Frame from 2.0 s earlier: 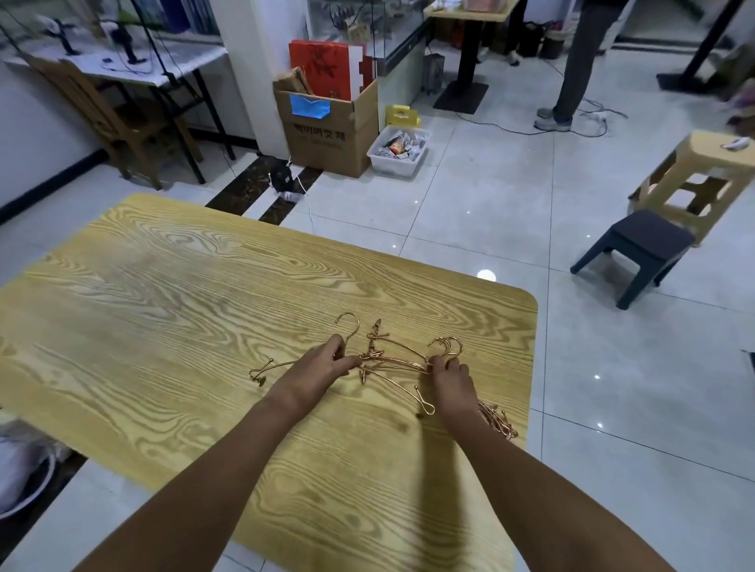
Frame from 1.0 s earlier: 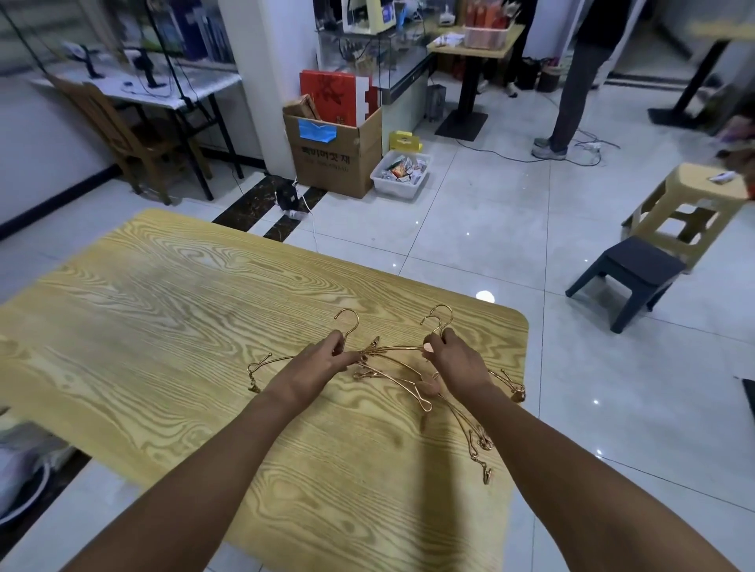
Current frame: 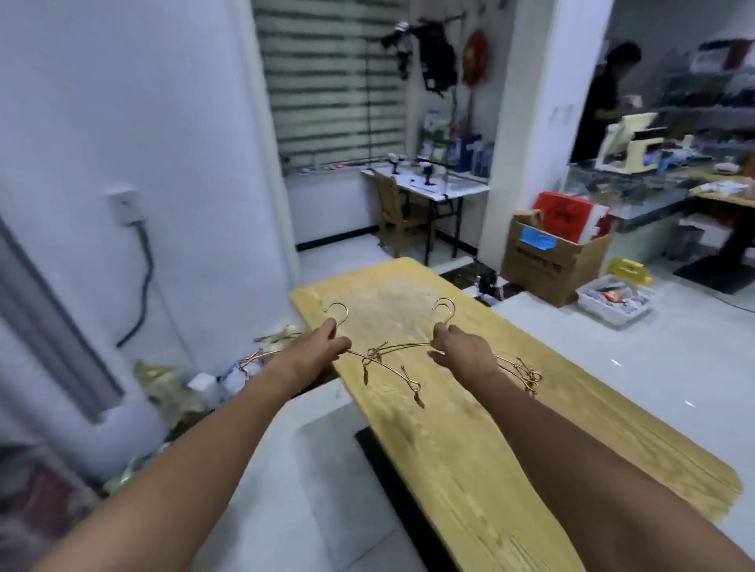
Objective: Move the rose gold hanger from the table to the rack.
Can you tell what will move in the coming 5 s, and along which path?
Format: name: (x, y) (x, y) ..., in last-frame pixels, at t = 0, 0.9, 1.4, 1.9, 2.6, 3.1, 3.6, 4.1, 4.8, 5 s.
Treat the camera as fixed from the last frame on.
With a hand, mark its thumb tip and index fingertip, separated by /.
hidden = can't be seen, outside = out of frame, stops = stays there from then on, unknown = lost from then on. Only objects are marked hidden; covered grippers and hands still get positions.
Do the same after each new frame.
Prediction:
rose gold clip hanger: (329, 346) outside hidden hidden hidden hidden hidden hidden hidden hidden
bunch of rose gold clip hangers: (441, 343) (45, 538) hidden hidden hidden hidden hidden hidden hidden hidden
left hand: (350, 339)/(351, 338) outside unknown
right hand: (429, 347)/(439, 332) (30, 552)/(38, 532) unknown

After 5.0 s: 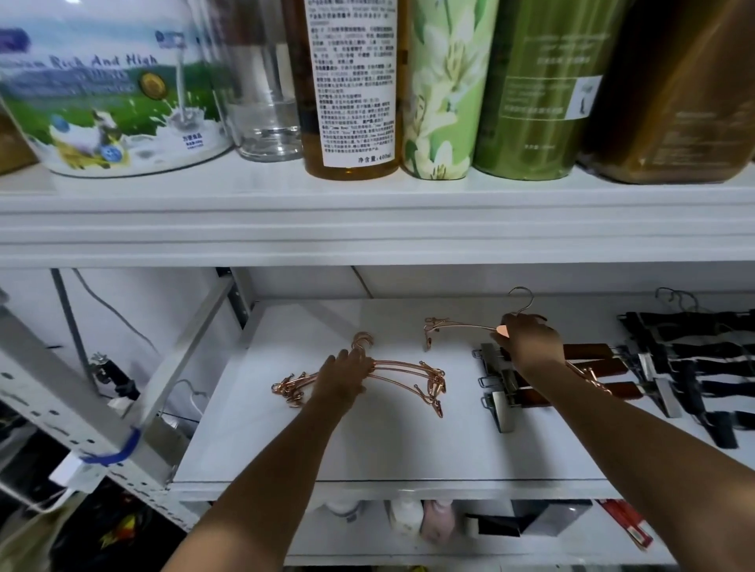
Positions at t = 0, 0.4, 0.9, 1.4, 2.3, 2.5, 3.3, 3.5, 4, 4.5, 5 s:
bunch of rose gold clip hangers: (511, 331) (520, 336) (512, 334) (461, 329) (404, 298) (413, 302) (409, 303) (438, 313) (425, 324) (371, 342) (360, 363)
left hand: (362, 383)/(365, 359) (339, 409)/(356, 386) (366, 370)/(363, 360) (412, 326)/(410, 304) (381, 324)/(389, 330) (394, 332)/(398, 341) (363, 292)/(372, 270) (390, 330)/(389, 309) (347, 350)/(356, 320) (327, 390)/(323, 357) (309, 400)/(318, 360)
right hand: (497, 328)/(509, 326) (505, 332)/(517, 331) (496, 329)/(505, 326) (450, 325)/(460, 323) (435, 325)/(438, 315) (433, 291)/(443, 274) (430, 309)/(418, 292) (419, 331)/(414, 313) (422, 337)/(390, 312) (433, 379)/(422, 358) (394, 370)/(403, 351)

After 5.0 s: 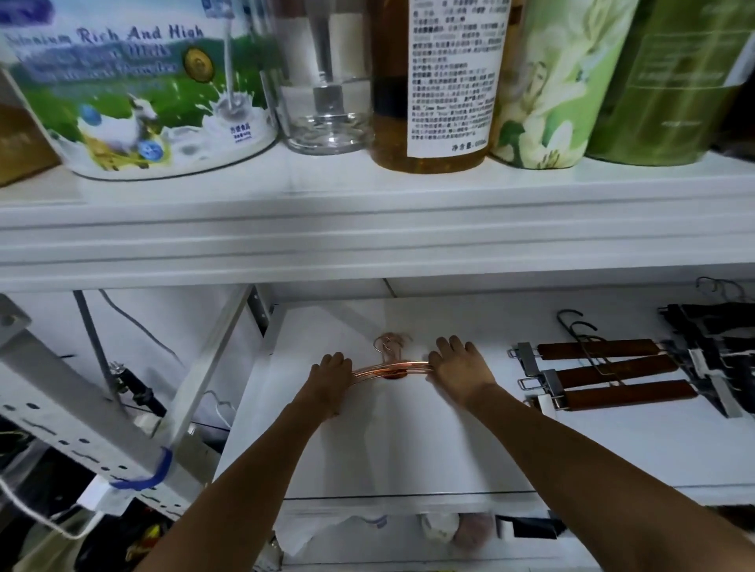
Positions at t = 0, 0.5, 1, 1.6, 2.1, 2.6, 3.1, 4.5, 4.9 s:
bunch of rose gold clip hangers: (392, 367) (397, 373) (406, 393) hidden hidden hidden hidden hidden hidden
left hand: (340, 407)/(347, 365) (362, 381)/(365, 365) (366, 399)/(372, 384) (591, 333)/(594, 295) outside unknown
right hand: (428, 373)/(435, 353) (448, 377)/(443, 370) (444, 397)/(448, 384) (613, 340)/(621, 320) outside unknown

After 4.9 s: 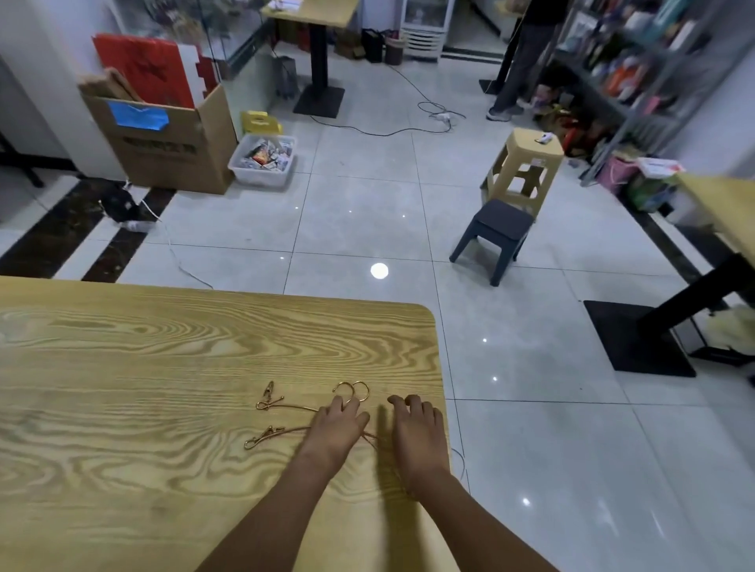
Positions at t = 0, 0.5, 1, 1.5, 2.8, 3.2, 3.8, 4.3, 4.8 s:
rose gold clip hanger: (343, 425) (308, 403) (196, 400) (184, 423) outside hidden hidden hidden hidden
rose gold clip hanger: (349, 421) (349, 421) (341, 425) (327, 436) (147, 379) hidden hidden hidden hidden
left hand: (334, 430)/(358, 410) (307, 465)/(320, 433) (180, 452)/(207, 435) (171, 472)/(188, 463) outside unknown
right hand: (401, 471)/(394, 417) (400, 445)/(393, 403) (333, 438)/(343, 414) (324, 460)/(317, 449) (163, 414)/(109, 379) unknown

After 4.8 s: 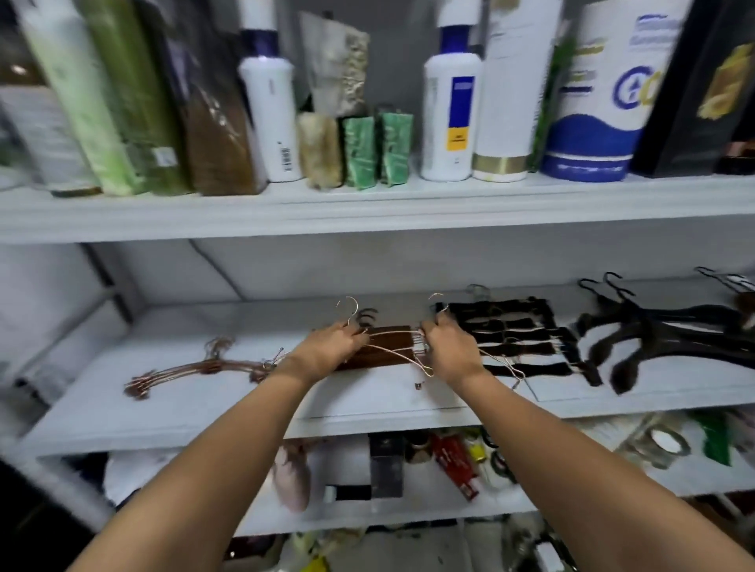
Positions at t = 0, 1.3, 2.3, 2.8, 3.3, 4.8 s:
rose gold clip hanger: (344, 339) (142, 343) (147, 321) (167, 317) (180, 325) (183, 314)
rose gold clip hanger: (434, 335) (189, 339) (173, 321) (179, 318) (191, 322) (195, 317)
left hand: (347, 344)/(363, 339) (145, 346)/(167, 329) (162, 327)/(180, 301) (169, 322)/(187, 288) (160, 352)/(182, 335) (162, 327)/(160, 331)
right hand: (433, 349)/(423, 327) (183, 343)/(178, 336) (179, 330)/(171, 304) (171, 303)/(178, 310) (196, 318)/(189, 287) (213, 322)/(214, 321)

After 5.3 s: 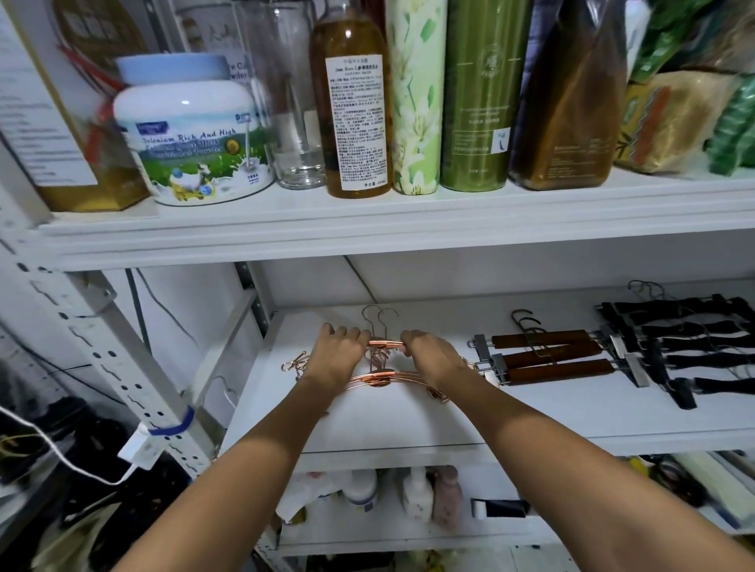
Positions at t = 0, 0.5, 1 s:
rose gold clip hanger: (376, 344) (376, 363) (377, 370)
rose gold clip hanger: (388, 346) (384, 363) (384, 370)
left hand: (343, 350)/(362, 325) (344, 412)/(351, 378) (349, 409)/(358, 388)
right hand: (413, 352)/(407, 348) (411, 359)/(400, 351) (408, 366)/(401, 363)

